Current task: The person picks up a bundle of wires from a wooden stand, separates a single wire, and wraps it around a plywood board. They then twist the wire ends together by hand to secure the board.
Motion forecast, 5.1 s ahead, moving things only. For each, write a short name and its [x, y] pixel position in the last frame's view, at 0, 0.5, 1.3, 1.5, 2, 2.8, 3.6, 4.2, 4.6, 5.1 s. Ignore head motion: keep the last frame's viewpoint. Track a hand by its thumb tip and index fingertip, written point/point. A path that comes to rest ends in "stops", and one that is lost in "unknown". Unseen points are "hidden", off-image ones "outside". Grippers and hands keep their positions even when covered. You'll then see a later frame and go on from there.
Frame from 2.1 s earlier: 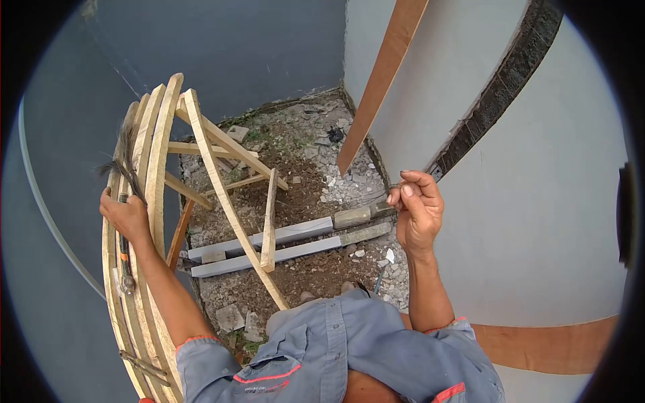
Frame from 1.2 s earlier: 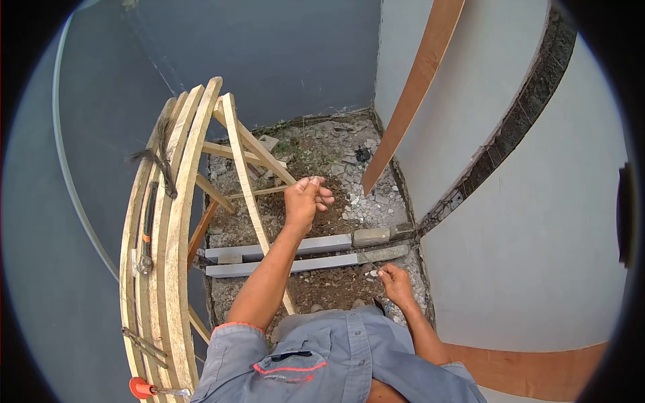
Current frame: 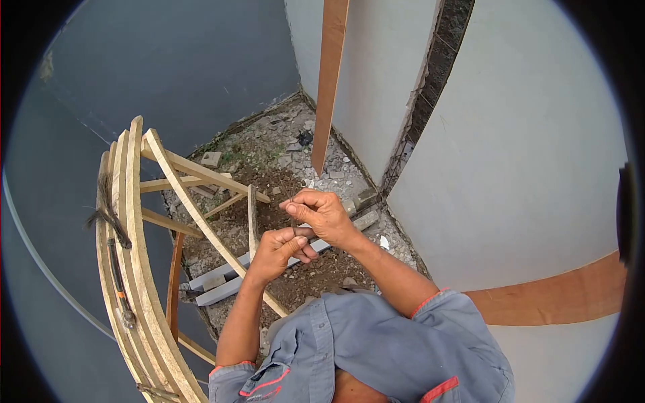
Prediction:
thin metal tie wire: [293, 224] [267, 227] [270, 234] [265, 215] [251, 223] [253, 212] [293, 205] [310, 223] [308, 215] [291, 217]
left hand: [304, 236]/[314, 233] [225, 211]/[235, 201] [261, 225]/[267, 221] [298, 236]/[301, 235] [276, 228]/[280, 229] [276, 222]/[280, 221] [257, 177]/[265, 175] [259, 167]/[265, 166] [239, 160]/[244, 156] [209, 155]/[218, 151]
right hand: [288, 209]/[283, 203] [319, 244]/[313, 239] [318, 254]/[315, 250] [316, 253]/[313, 249] [328, 247]/[326, 242] [335, 237]/[339, 238] [364, 235]/[377, 243] [388, 264]/[394, 275] [391, 271]/[394, 280] [388, 266]/[390, 272]

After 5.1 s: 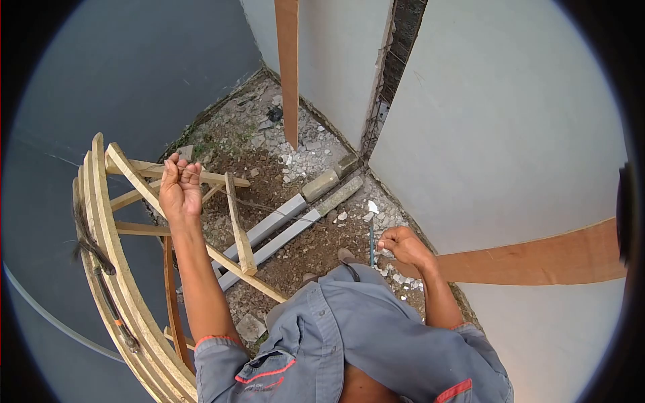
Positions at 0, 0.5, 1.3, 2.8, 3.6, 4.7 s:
thin metal tie wire: [264, 207] [259, 206] [258, 206] [273, 236] [268, 234] [281, 205]
left hand: [166, 159]/[174, 152] [162, 158]/[170, 150] [159, 156]/[167, 150] [266, 223]/[271, 219] [258, 224]/[265, 223] [279, 200]/[284, 194]
right hand: [379, 240]/[382, 245] [381, 251]/[386, 259] [427, 250]/[425, 261] [356, 264]/[363, 264] [360, 256]/[363, 256] [365, 251]/[376, 256]

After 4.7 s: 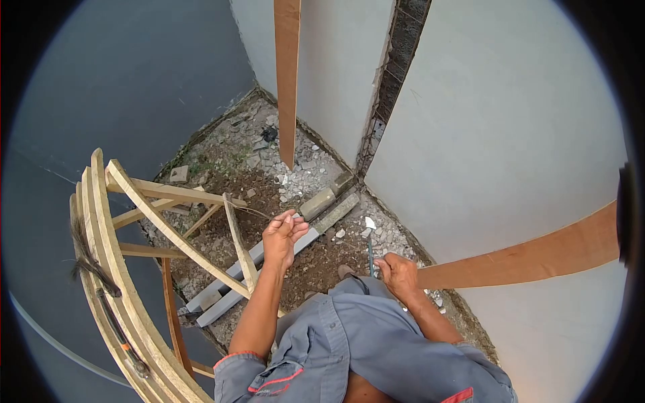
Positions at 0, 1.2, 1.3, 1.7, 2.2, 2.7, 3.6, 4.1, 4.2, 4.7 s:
thin metal tie wire: [292, 224] [301, 208] [307, 208] [286, 204] [283, 208] [292, 212] [317, 221] [326, 217] [322, 214] [289, 227]
left hand: [290, 219]/[293, 213] [275, 182]/[279, 180] [278, 187]/[283, 183] [260, 188]/[264, 186] [253, 188]/[258, 188] [258, 191]/[260, 189] [286, 203]/[286, 203] [300, 191]/[300, 193] [312, 201]/[310, 201] [295, 228]/[297, 231]
right hand: [376, 264]/[386, 267] [380, 271]/[379, 269] [393, 256]/[395, 254] [384, 269]/[383, 267] [391, 262]/[389, 267] [413, 251]/[412, 258] [394, 269]/[399, 265] [391, 281]/[394, 273] [386, 275]/[386, 269] [374, 264]/[373, 264]

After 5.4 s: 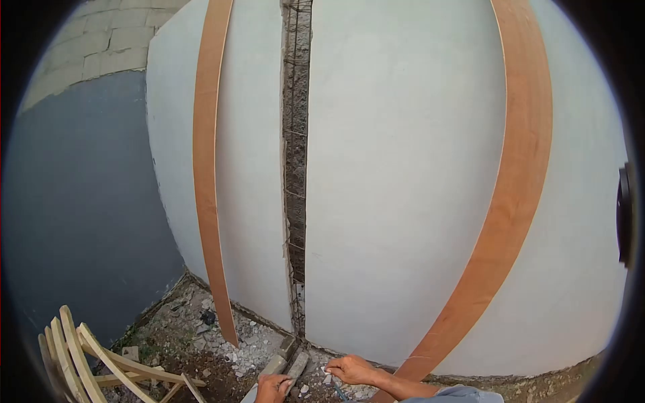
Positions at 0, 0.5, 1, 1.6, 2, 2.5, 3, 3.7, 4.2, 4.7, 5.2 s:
thin metal tie wire: [297, 376] [310, 324] [305, 344] [286, 370] [279, 365] [274, 343] [266, 335] [227, 297] [227, 288] [239, 291] [234, 304]
left hand: [292, 385]/[291, 380] [288, 364]/[290, 363] [285, 373]/[287, 371] [270, 386]/[273, 384] [274, 367]/[275, 367] [277, 343]/[275, 344] [243, 330]/[245, 326] [186, 283]/[188, 283] [192, 274]/[194, 273] [212, 278]/[221, 275] [217, 296]/[225, 295]
right hand: [327, 370]/[327, 368] [567, 376]/[545, 356] [550, 331]/[545, 266] [362, 328]/[366, 309] [306, 362]/[304, 361] [305, 344]/[305, 343] [311, 339]/[310, 339] [264, 316]/[265, 316] [251, 308]/[251, 308] [243, 309]/[243, 307] [237, 315]/[235, 314]

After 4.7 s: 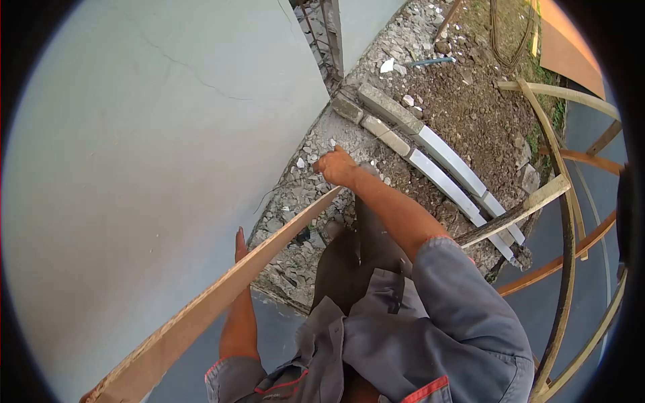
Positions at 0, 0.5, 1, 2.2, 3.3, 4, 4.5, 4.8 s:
thin metal tie wire: [282, 183] [293, 194] [292, 196] [331, 212] [342, 199] [333, 191] stops
left hand: [254, 245]/[239, 229] [280, 229]/[274, 214] [278, 219]/[270, 209] [305, 239]/[306, 237] [308, 239]/[305, 220] [307, 237]/[301, 214] [312, 230]/[302, 217] [308, 228]/[303, 217]
right hand: [325, 170]/[319, 173] [321, 185]/[319, 189] [318, 183]/[316, 187] [349, 202]/[347, 201] [343, 198]/[340, 188] [342, 190]/[336, 187] [344, 195]/[325, 184] [341, 195]/[321, 187]

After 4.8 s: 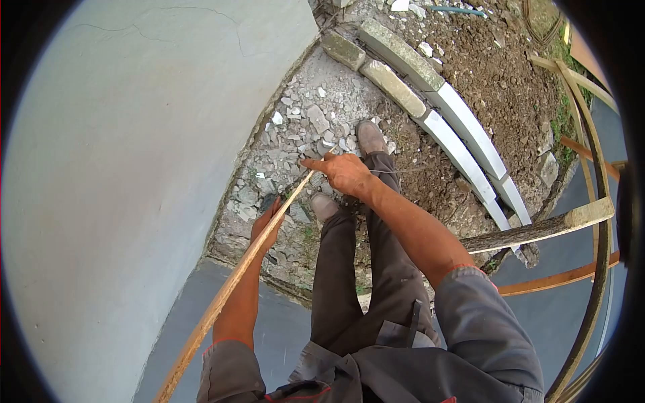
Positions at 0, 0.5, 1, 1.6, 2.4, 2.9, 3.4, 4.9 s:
thin metal tie wire: [317, 169] [319, 169] [305, 208] [303, 215] [315, 196] [311, 204] [313, 197] [309, 209]
left hand: [283, 216]/[276, 200] [278, 216]/[276, 206] [284, 212]/[285, 213] [284, 210]/[297, 210] [309, 201]/[314, 194] [305, 202]/[307, 201] [301, 209]/[300, 205] [303, 202]/[287, 197]
right hand: [331, 172]/[301, 160] [333, 182]/[330, 178] [315, 203]/[317, 211] [310, 216]/[318, 210] [312, 218]/[315, 209] [314, 212]/[316, 210] [316, 199]/[319, 199] [320, 221]/[323, 218]

